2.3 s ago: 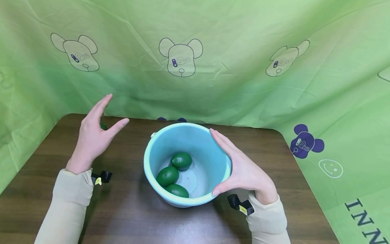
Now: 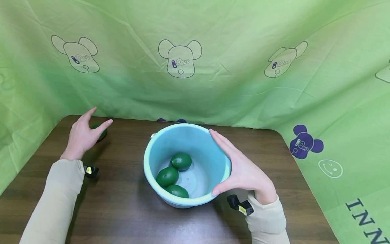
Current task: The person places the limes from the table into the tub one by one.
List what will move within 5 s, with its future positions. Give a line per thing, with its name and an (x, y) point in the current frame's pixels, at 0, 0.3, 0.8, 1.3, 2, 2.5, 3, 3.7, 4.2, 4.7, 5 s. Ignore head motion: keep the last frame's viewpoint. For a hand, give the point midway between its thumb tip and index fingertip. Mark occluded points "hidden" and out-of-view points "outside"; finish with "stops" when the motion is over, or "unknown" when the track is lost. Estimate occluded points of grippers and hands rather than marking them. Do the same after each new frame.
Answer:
left hand: (113, 113) (112, 113) (110, 115) (108, 119) (112, 126) (116, 127) (116, 127) (115, 127) (116, 124) stops

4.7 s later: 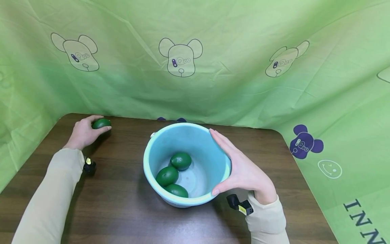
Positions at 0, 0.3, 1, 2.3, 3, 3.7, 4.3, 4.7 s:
green lime: (101, 125) (102, 125) (106, 123) (110, 119) (112, 117) (114, 116) (117, 115) (119, 115)
left hand: (118, 121) (118, 121) (122, 119) (126, 115) (128, 114) (130, 112) (132, 112) (134, 113)

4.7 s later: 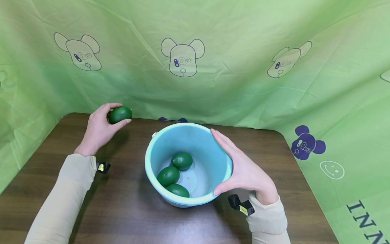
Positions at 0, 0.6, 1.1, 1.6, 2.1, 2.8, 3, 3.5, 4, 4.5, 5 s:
green lime: (121, 115) (121, 115) (123, 115) (123, 115) (125, 114) (127, 107) (129, 107) (132, 108) (134, 112) (137, 113) (142, 117)
left hand: (136, 113) (137, 112) (138, 112) (139, 112) (141, 112) (143, 107) (145, 107) (148, 107) (150, 111) (153, 112) (158, 117)

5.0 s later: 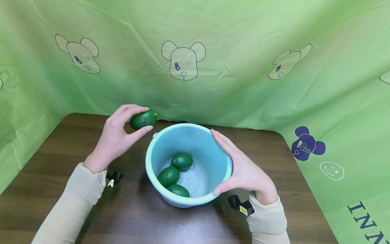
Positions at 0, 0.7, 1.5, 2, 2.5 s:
green lime: (143, 120) (149, 124) (158, 133) (160, 136) (163, 134)
left hand: (159, 120) (166, 126) (174, 135) (176, 138) (178, 136)

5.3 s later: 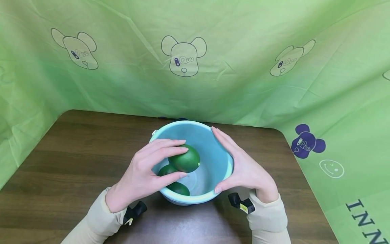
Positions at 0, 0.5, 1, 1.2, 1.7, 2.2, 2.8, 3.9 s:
green lime: hidden (186, 162) (192, 174) stops

